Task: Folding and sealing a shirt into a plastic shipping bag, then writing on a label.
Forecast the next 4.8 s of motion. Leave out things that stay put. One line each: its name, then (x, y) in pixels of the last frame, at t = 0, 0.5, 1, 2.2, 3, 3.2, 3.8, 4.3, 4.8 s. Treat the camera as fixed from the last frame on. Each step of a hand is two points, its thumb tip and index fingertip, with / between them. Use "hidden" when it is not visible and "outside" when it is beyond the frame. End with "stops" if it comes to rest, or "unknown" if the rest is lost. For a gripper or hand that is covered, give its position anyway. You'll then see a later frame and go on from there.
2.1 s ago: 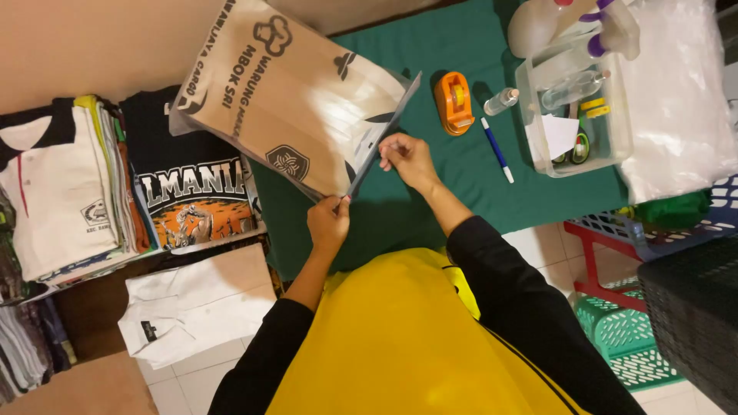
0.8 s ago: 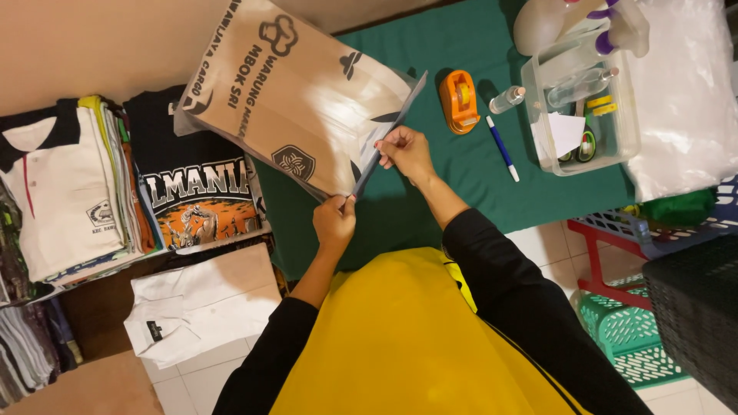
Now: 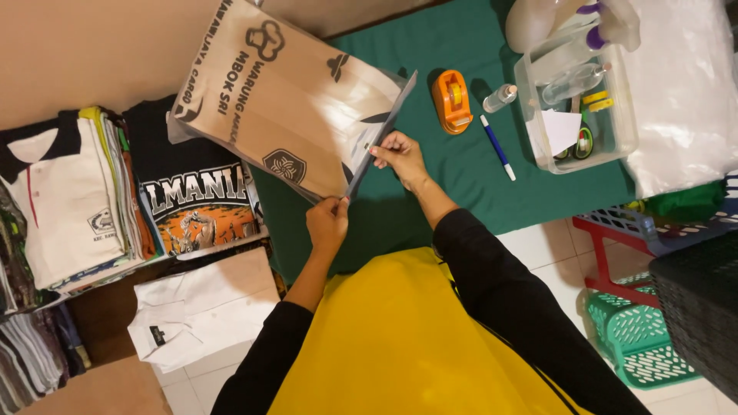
right hand: (374, 149)/(381, 148) (467, 120)/(475, 114) (466, 112)/(467, 114) (464, 132)/(466, 135) (356, 180)/(355, 183) (353, 179)/(355, 183) (349, 179)/(360, 184) (354, 185)/(367, 184) (470, 114)/(476, 110)

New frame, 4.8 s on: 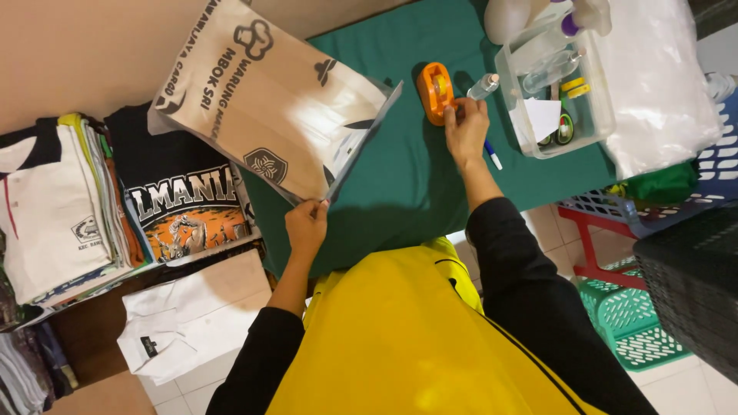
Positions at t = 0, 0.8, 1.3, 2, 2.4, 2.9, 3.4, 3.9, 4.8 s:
clear plastic bag of folded shirts with beige printed shirt on top: (276, 101) (274, 103) (274, 102) (271, 98) (273, 99) (274, 97) (275, 99) (273, 104) (263, 117)
metal ruler: (364, 142) (363, 142) (364, 142) (362, 139) (361, 141) (361, 139) (362, 139) (354, 155) (336, 182)
left hand: (325, 201)/(321, 207) (325, 202)/(320, 206) (324, 202)/(320, 206) (323, 198)/(318, 204) (324, 199)/(319, 203) (324, 198)/(319, 203) (325, 198)/(320, 204) (312, 207)/(306, 211) (283, 227)/(278, 232)
right hand: (450, 107)/(456, 103) (453, 111)/(455, 111) (452, 120)/(451, 119) (418, 124)/(418, 124) (373, 121)/(372, 112) (372, 118)/(372, 114) (374, 119)/(375, 110) (369, 133)/(383, 75) (390, 149)/(392, 142)

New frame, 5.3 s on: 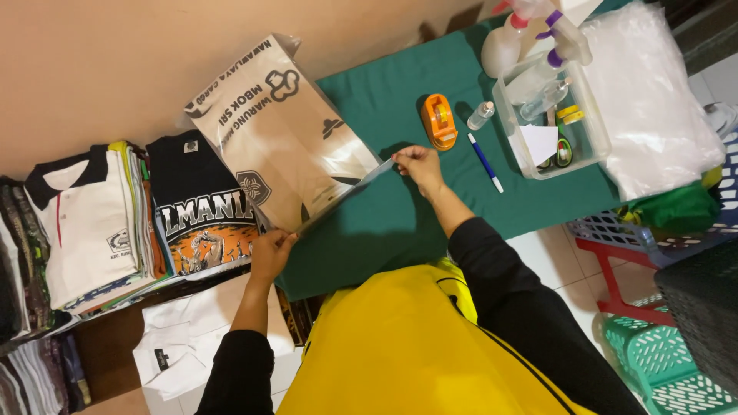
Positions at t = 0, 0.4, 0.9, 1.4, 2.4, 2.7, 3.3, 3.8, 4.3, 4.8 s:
metal ruler: (345, 197) (346, 195) (347, 193) (349, 193) (346, 193) (343, 203) (336, 210) (340, 210) (352, 207) (387, 195)
left hand: (295, 235)/(290, 238) (296, 235)/(291, 237) (294, 234)/(290, 236) (296, 233)/(290, 236) (295, 233)/(290, 234) (286, 238)/(281, 236) (267, 248)/(264, 249) stops
right hand: (395, 154)/(396, 155) (396, 157)/(396, 157) (395, 145)/(397, 154) (405, 152)/(401, 150) (401, 153)/(395, 150) (396, 173)/(391, 169) (391, 183)/(391, 182) (400, 178)/(397, 174) (402, 182)/(403, 179) (445, 182)/(444, 179)

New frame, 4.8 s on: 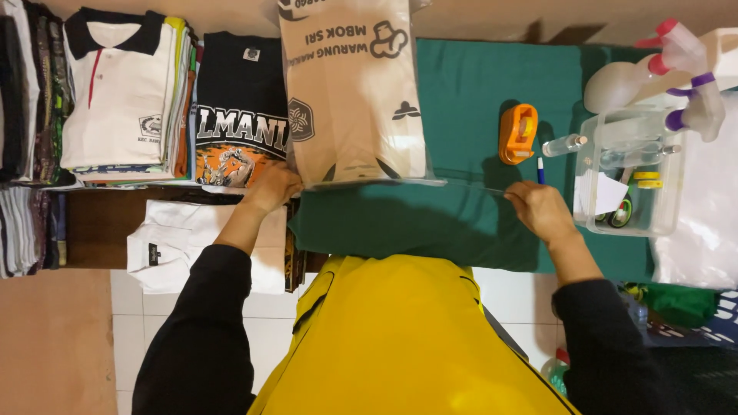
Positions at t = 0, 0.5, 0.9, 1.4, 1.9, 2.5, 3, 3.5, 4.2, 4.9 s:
clear plastic bag of folded shirts with beige printed shirt on top: (354, 88) (351, 89) (349, 90) (348, 85) (351, 83) (354, 84) (372, 141) (377, 155) (392, 137) (401, 131)
metal ruler: (436, 182) (507, 199) (495, 170) (493, 153) stops
left hand: (302, 189)/(299, 186) (297, 189)/(292, 187) (278, 179)/(277, 179) (366, 172)/(349, 121) (340, 187)/(348, 126) (307, 118)/(275, 91) (331, 94)/(323, 103) (456, 84)/(416, 91) (462, 78)/(460, 78) (474, 144)/(481, 97)
right hand: (508, 196)/(509, 193) (581, 217)/(581, 214) (533, 231)/(533, 226) (405, 172)/(424, 136) (394, 185)/(401, 128) (393, 136)/(409, 123) (351, 234)/(362, 196) (445, 213)/(451, 208) (463, 220)/(476, 191) (452, 215)/(470, 170)

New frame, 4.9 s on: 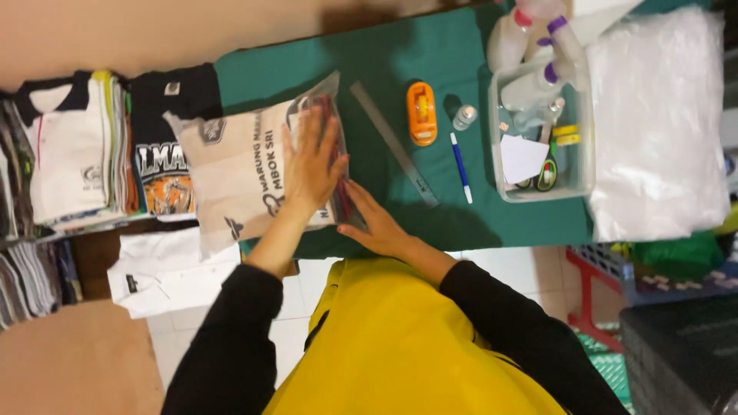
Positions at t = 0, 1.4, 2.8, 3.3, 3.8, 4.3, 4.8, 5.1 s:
clear plastic bag of folded shirts with beige printed shirt on top: (263, 171) (245, 177) (266, 164) (274, 163) stops
left hand: (346, 159)/(332, 117) (276, 125)/(269, 106) (356, 228)/(355, 223) (361, 230)/(363, 224) (350, 230)/(369, 223) (357, 228)/(369, 223) (353, 229)/(361, 227) (351, 228)/(358, 225)
right hand: (341, 230)/(348, 184) (320, 249)/(340, 198) (361, 228)/(358, 221) (362, 217)/(355, 212) (360, 216)/(361, 209) (356, 215)/(358, 211) (366, 222)/(366, 210) (357, 229)/(364, 219)

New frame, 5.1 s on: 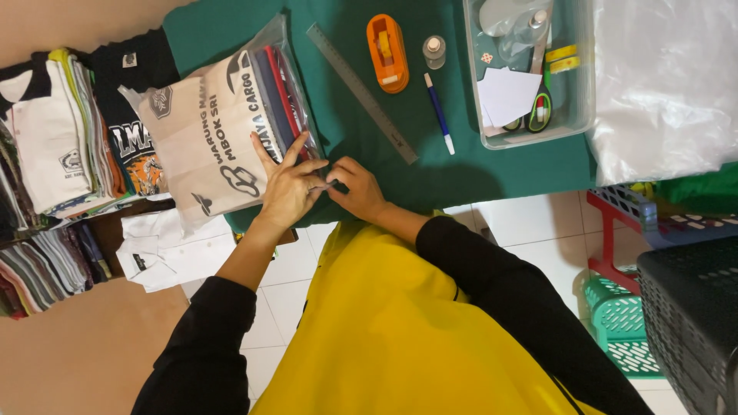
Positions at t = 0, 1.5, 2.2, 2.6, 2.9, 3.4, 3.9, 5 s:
left hand: (320, 190)/(326, 185) (323, 179)/(310, 177) (324, 197)/(306, 186) (320, 202)/(318, 191) (324, 194)/(323, 187) (323, 193)/(324, 186) (324, 192)/(322, 192) (321, 187)/(323, 179)
right hand: (328, 190)/(331, 179) (326, 175)/(327, 174) (333, 175)/(331, 173) (342, 186)/(334, 164) (338, 194)/(330, 179) (333, 173)/(327, 173) (332, 175)/(331, 172) (326, 184)/(327, 176)

